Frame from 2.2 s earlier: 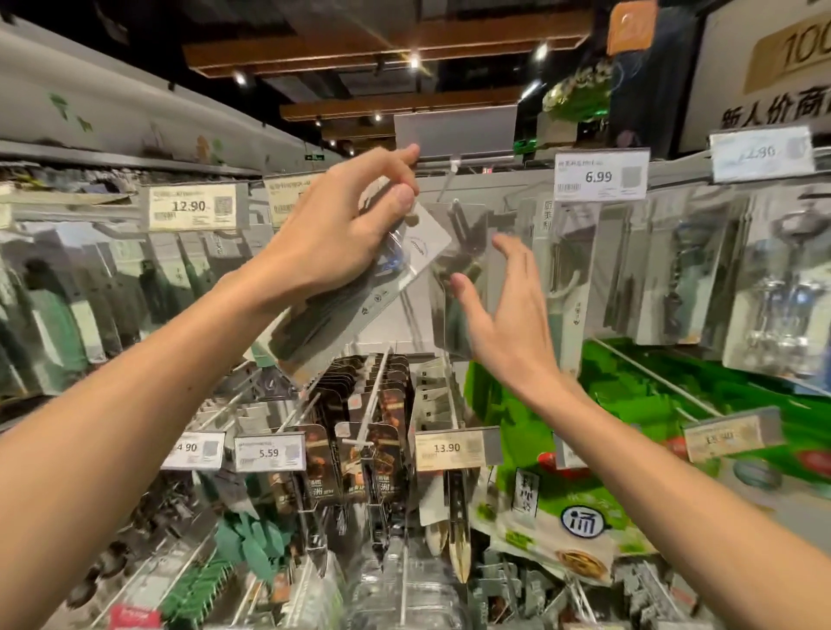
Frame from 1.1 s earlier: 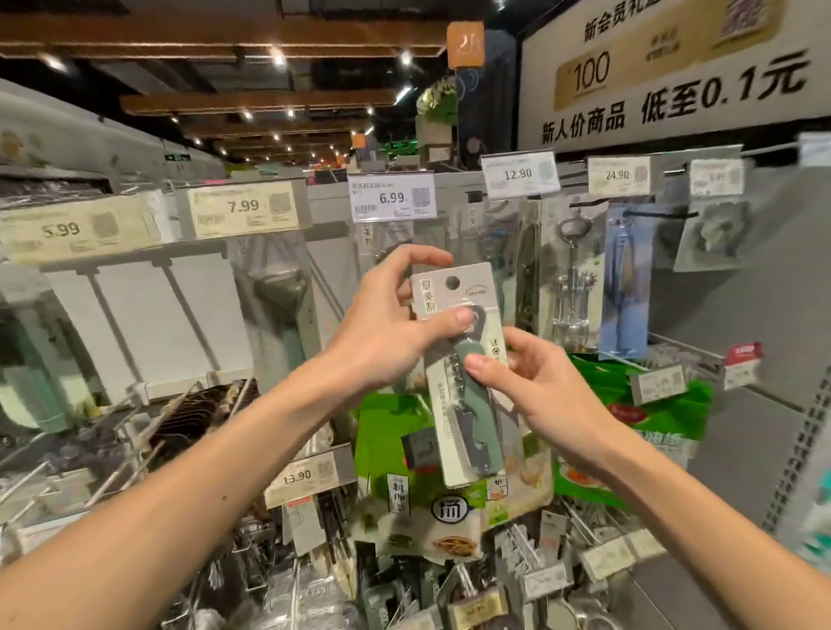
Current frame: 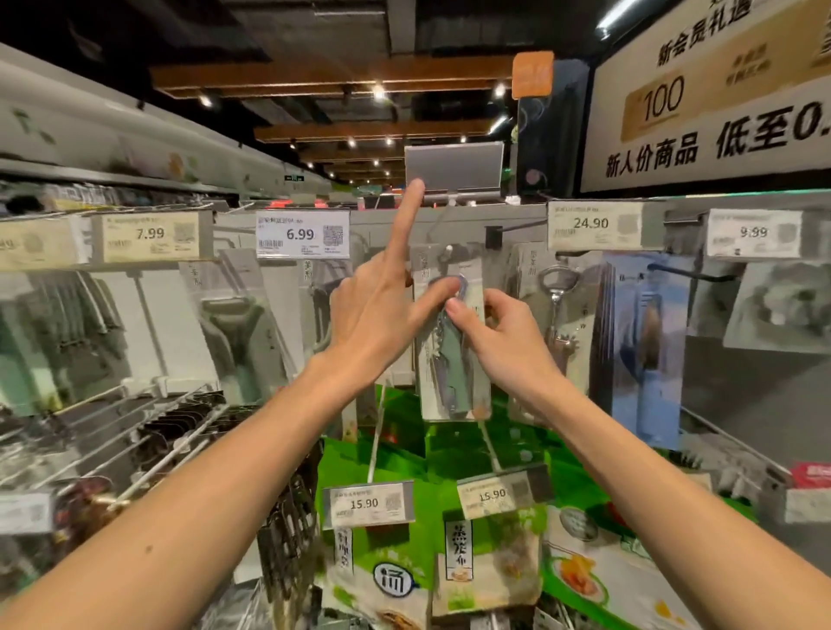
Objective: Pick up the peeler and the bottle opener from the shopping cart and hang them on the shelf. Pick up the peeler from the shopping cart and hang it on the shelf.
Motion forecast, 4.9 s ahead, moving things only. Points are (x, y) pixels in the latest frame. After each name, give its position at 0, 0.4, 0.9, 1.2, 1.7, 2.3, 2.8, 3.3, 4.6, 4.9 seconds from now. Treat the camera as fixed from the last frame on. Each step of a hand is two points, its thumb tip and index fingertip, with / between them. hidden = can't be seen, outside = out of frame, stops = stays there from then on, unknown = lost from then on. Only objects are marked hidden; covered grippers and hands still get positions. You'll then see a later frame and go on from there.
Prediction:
packaged green bottle opener: (451, 335) (447, 325) (396, 381) hidden hidden hidden hidden hidden hidden hidden
left hand: (460, 274)/(403, 180) (452, 281)/(402, 189) (217, 578)/(149, 627) unknown
right hand: (450, 294)/(444, 298) (442, 324)/(471, 300) outside outside unknown

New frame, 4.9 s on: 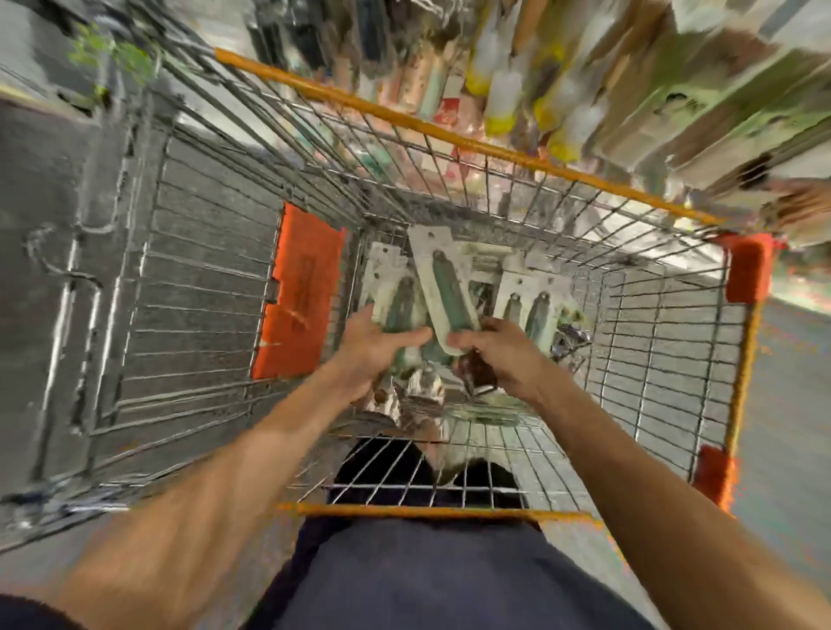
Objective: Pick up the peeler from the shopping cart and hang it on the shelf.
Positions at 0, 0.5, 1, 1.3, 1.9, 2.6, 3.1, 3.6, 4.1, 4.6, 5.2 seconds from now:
green-handled peeler on card: (396, 318) (814, 551) hidden hidden hidden hidden hidden hidden hidden hidden hidden
green-handled peeler on card: (448, 299) outside hidden hidden hidden hidden hidden hidden hidden hidden hidden
left hand: (433, 342)/(414, 320) outside unknown
right hand: (436, 337)/(454, 330) outside unknown

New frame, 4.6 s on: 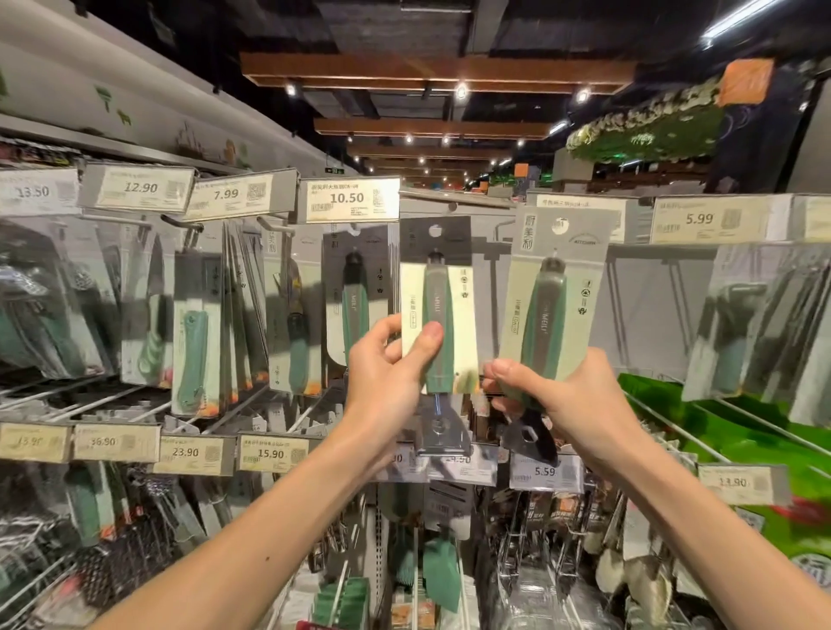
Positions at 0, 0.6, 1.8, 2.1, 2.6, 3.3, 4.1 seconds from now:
green-handled peeler on card: (438, 331) (444, 329) (437, 309) stops
green-handled peeler on card: (545, 327) (555, 353) (570, 349) (563, 350) (528, 333) hidden hidden
yellow 12.90 price tag: (580, 208) (580, 208) (592, 173) (591, 178) (576, 224) stops
left hand: (447, 326)/(422, 312) (460, 295)/(424, 301) (573, 260)/(544, 167) (579, 281)/(527, 187) (521, 336)/(503, 307) outside outside
right hand: (494, 367)/(500, 368) (515, 385)/(512, 375) (589, 298)/(563, 309) (578, 297)/(577, 301) (550, 346)/(560, 320) outside outside

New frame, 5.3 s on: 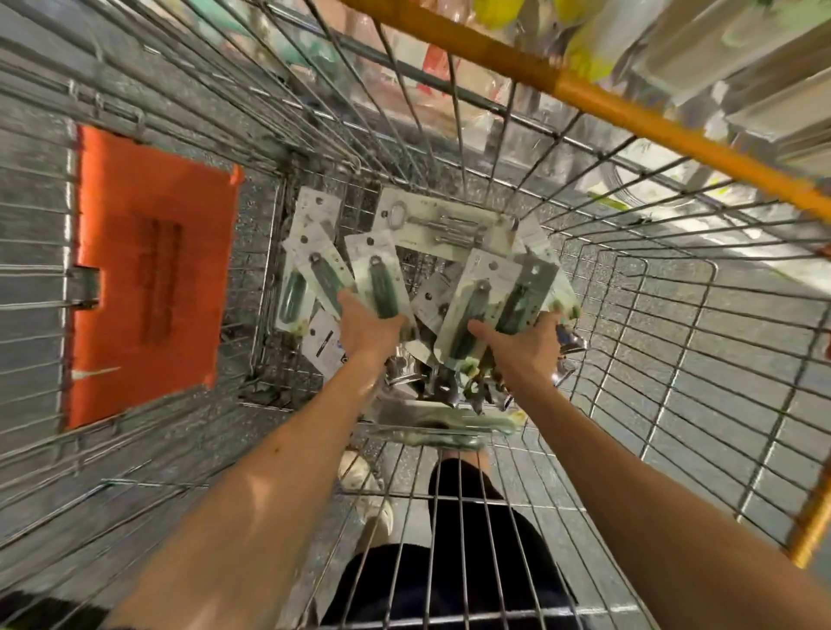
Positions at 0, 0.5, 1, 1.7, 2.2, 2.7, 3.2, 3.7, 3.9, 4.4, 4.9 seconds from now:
green-handled peeler on card: (383, 296) (428, 290) (402, 300) hidden hidden hidden hidden hidden hidden hidden hidden
green-handled peeler on card: (470, 321) (466, 315) (451, 342) hidden hidden hidden hidden hidden hidden hidden hidden
green-handled peeler on card: (517, 312) (498, 321) (488, 345) hidden hidden hidden hidden hidden hidden hidden hidden
left hand: (406, 319)/(352, 291) (436, 324)/(396, 291) (435, 340)/(402, 302) unknown
right hand: (472, 322)/(517, 316) (469, 324)/(484, 316) (459, 345)/(458, 336) unknown

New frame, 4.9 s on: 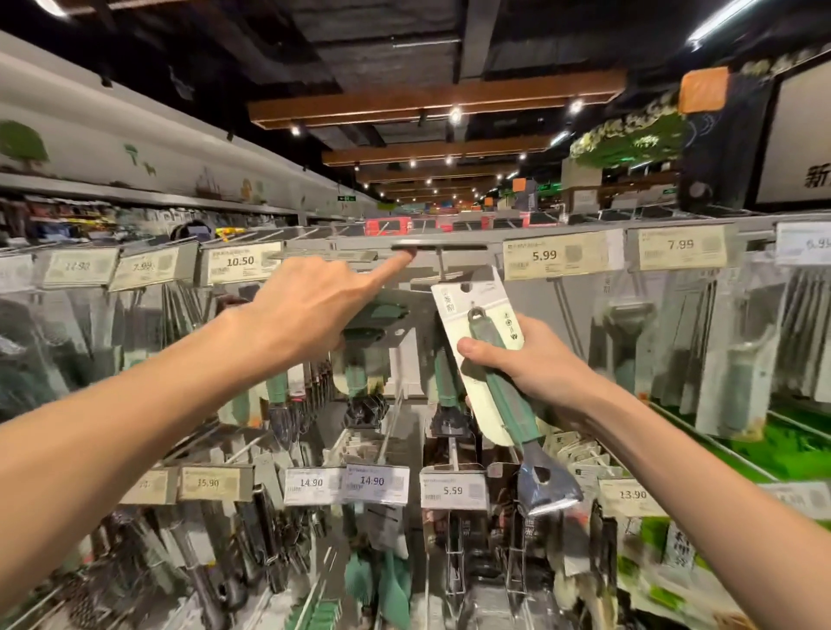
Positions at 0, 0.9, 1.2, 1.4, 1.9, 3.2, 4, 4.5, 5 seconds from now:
green-handled peeler on card: (374, 312) (358, 306) (363, 308) (378, 314) (395, 308) (351, 309) (331, 294) (350, 309) (344, 376)
green-handled peeler on card: (357, 338) (334, 344) (325, 346) (331, 361) (394, 378) (472, 361) (470, 369) (440, 347) (440, 347)
green-handled peeler on card: (501, 383) (448, 357) (435, 364) (435, 364) (435, 364) (435, 364) (435, 364) hidden hidden
yellow 12.90 price tag: (440, 246) (436, 225) (439, 224) (437, 224) (439, 221) (436, 226) (437, 225) (437, 225) (436, 263)
left hand: (346, 302)/(407, 225) (342, 274)/(416, 212) (347, 354)/(411, 222) (366, 359)/(413, 224) (402, 352)/(415, 222) (351, 347)/(406, 229) (341, 323)/(410, 223) (367, 334)/(408, 223) (348, 356)/(333, 309)
right hand: (458, 342)/(463, 333) (424, 335)/(435, 341) (467, 373)/(497, 346) (421, 427)/(428, 405) (428, 359)/(417, 358) (460, 301)/(459, 297) (450, 315)/(449, 317) (447, 340)/(478, 320) (368, 366)/(367, 385)

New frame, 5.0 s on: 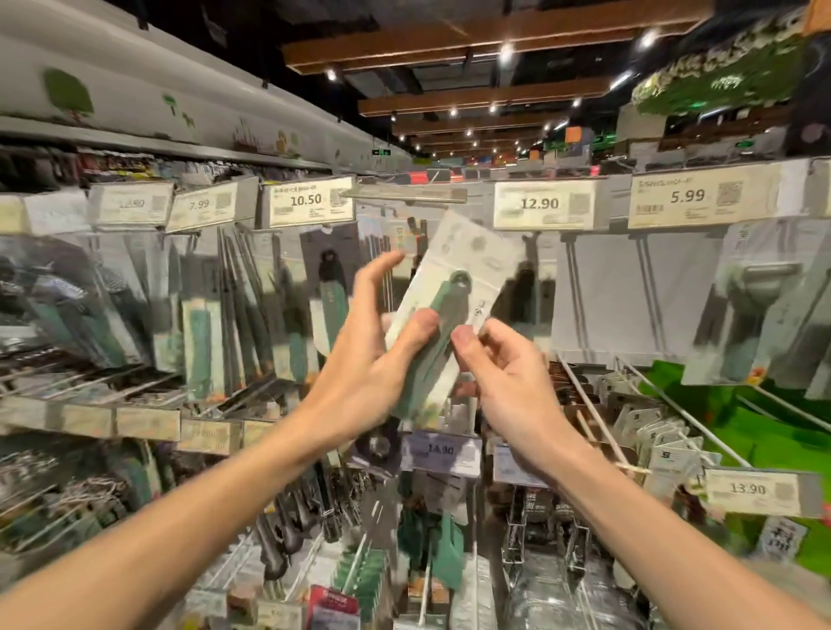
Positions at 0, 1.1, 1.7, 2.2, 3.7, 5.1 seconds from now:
green-handled peeler on card: (432, 338) (418, 305) (427, 318) hidden hidden hidden
left hand: (438, 314)/(415, 258) (425, 328)/(386, 287) (414, 385)/(394, 406) outside outside outside
right hand: (454, 328)/(447, 349) (428, 322)/(451, 288) (467, 406)/(479, 405) outside outside outside

